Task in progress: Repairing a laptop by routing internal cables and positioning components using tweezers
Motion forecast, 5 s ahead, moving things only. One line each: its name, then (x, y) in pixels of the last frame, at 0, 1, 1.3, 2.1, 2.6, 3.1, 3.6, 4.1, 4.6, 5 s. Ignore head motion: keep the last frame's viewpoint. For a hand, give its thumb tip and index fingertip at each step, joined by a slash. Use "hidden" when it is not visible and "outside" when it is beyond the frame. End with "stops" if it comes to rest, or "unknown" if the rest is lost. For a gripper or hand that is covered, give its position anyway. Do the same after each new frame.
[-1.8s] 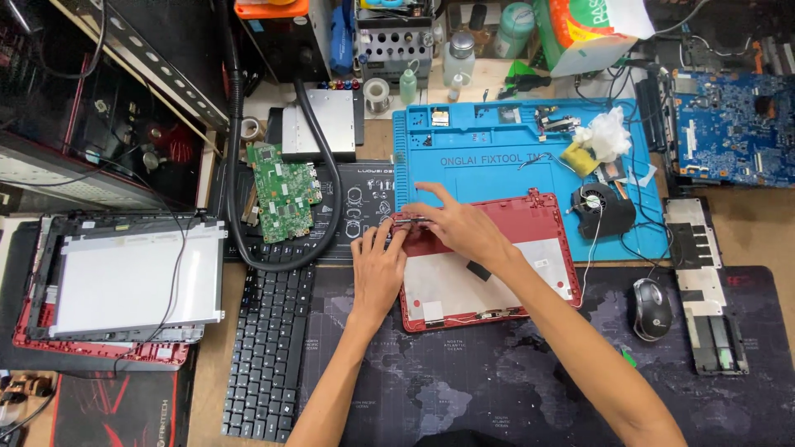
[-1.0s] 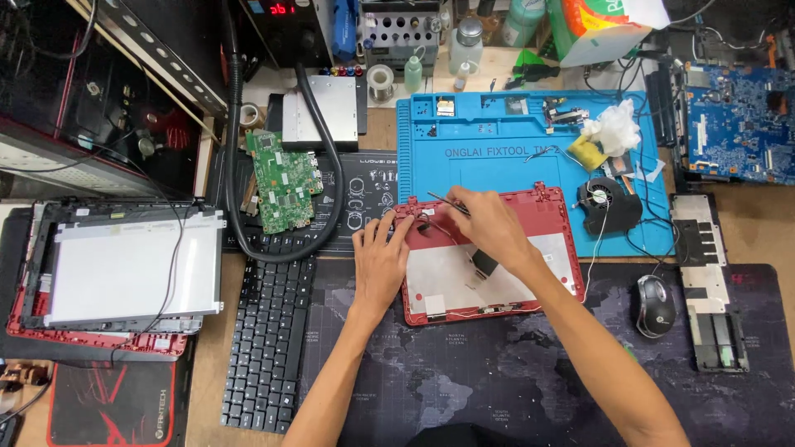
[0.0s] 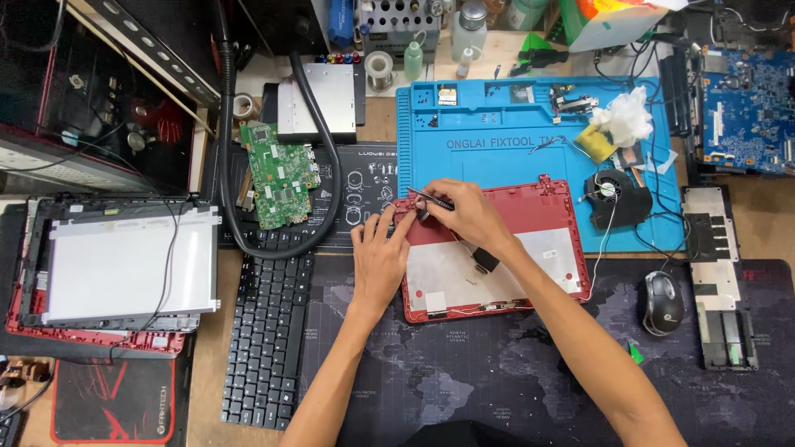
metal tweezers: (432, 199) (436, 179) (432, 172) (471, 188) (492, 182) (477, 200) (467, 208) (470, 205) (476, 203) (476, 205)
thin display cable: (455, 237) (447, 223) (451, 229) (450, 228) (451, 224) (452, 226) (446, 207) (448, 203) stops
left hand: (400, 234)/(412, 216) (399, 236)/(419, 207) (400, 235)/(420, 206) (406, 233)/(420, 205) (405, 232)/(423, 205) (405, 230)/(419, 210) (404, 231)/(420, 209) (407, 232)/(422, 206) (412, 230)/(428, 204) (414, 228)/(431, 203)
right hand: (426, 206)/(419, 200) (426, 193)/(425, 187) (426, 180)/(426, 180) (466, 194)/(459, 183) (489, 184)/(492, 174) (467, 200)/(473, 196) (456, 207)/(462, 206) (460, 203)/(464, 201) (471, 202)/(475, 199) (470, 203)/(473, 202)

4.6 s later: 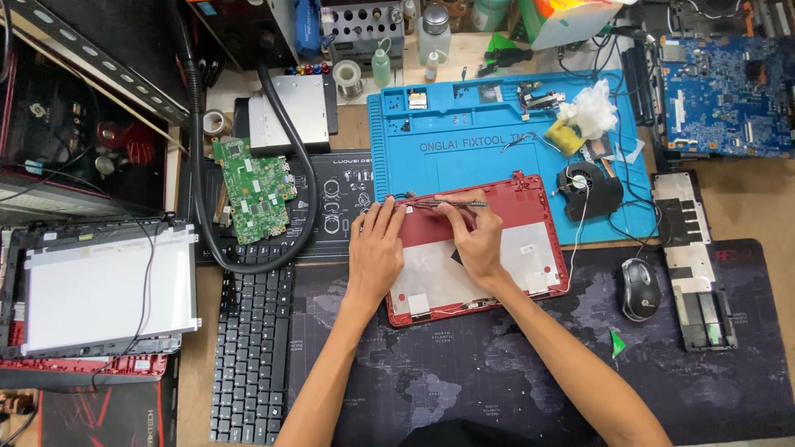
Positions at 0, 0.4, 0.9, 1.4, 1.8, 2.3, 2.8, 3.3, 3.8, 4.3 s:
metal tweezers: (448, 204) (449, 206) (468, 206) (470, 205) (470, 202) (469, 205) (475, 203) (502, 204) (499, 199) (503, 195)
thin display cable: (425, 201) (425, 203) (434, 207) (434, 200) (438, 196) (436, 200) (440, 198) (451, 200) stops
left hand: (390, 235)/(403, 208) (392, 232)/(407, 206) (395, 230)/(414, 208) (395, 230)/(416, 207) (395, 229)/(417, 207) (408, 224)/(419, 205) (418, 218)/(427, 202) (428, 223)/(443, 205) stops
right hand: (444, 203)/(447, 200) (443, 204)/(446, 203) (459, 205)/(462, 201) (460, 204)/(464, 199) (461, 200)/(464, 199) (461, 201)/(465, 201) (467, 201)/(471, 201) (491, 202)/(494, 200) (487, 196)/(492, 196) (493, 190)/(493, 191)

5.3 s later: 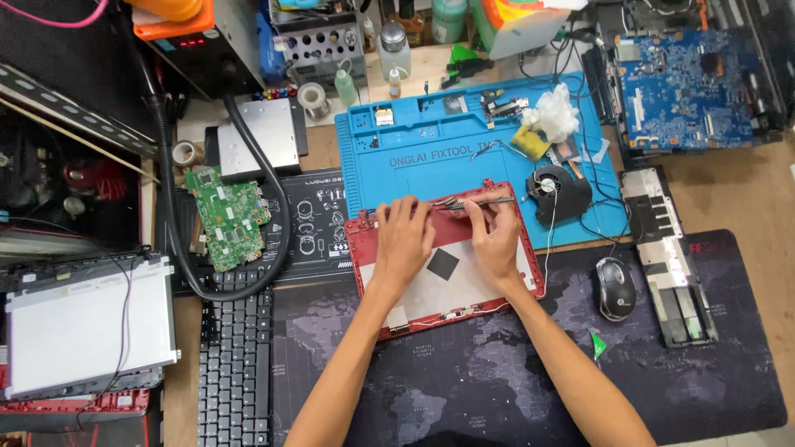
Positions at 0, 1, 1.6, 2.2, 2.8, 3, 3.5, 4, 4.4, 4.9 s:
red laptop lid: (446, 261) (412, 265) (417, 276) stops
metal tweezers: (476, 204) (470, 210) (458, 223) (430, 214) stops
black computer mouse: (614, 288) (614, 288) (614, 288) (615, 287) (593, 288) (593, 288) (593, 289) (594, 288) (583, 289) (584, 289)
thin display cable: (429, 205) (383, 210) (367, 238) stops
left hand: (427, 223)/(431, 211) (390, 209)/(386, 207) (445, 248)/(445, 235) (427, 236)/(430, 234) stops
right hand: (467, 201)/(466, 202) (463, 208)/(467, 203) (446, 234)/(456, 228) (599, 297)/(615, 275) (575, 300)/(583, 271) (576, 299)/(583, 269) (574, 298)/(583, 270) (575, 297)/(584, 270) (563, 301)/(572, 273) (563, 299)/(572, 274)

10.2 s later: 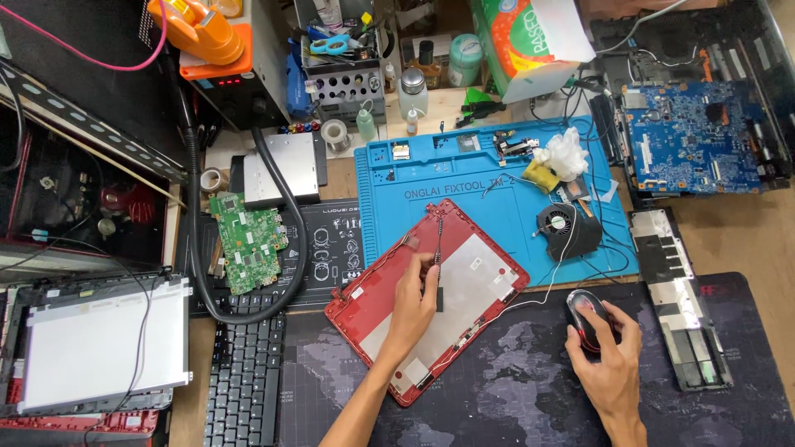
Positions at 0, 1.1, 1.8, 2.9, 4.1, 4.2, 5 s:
right hand: (572, 334)/(579, 309) (576, 335)/(592, 304) (575, 335)/(593, 304) (568, 334)/(583, 306) (573, 334)/(591, 303) stops

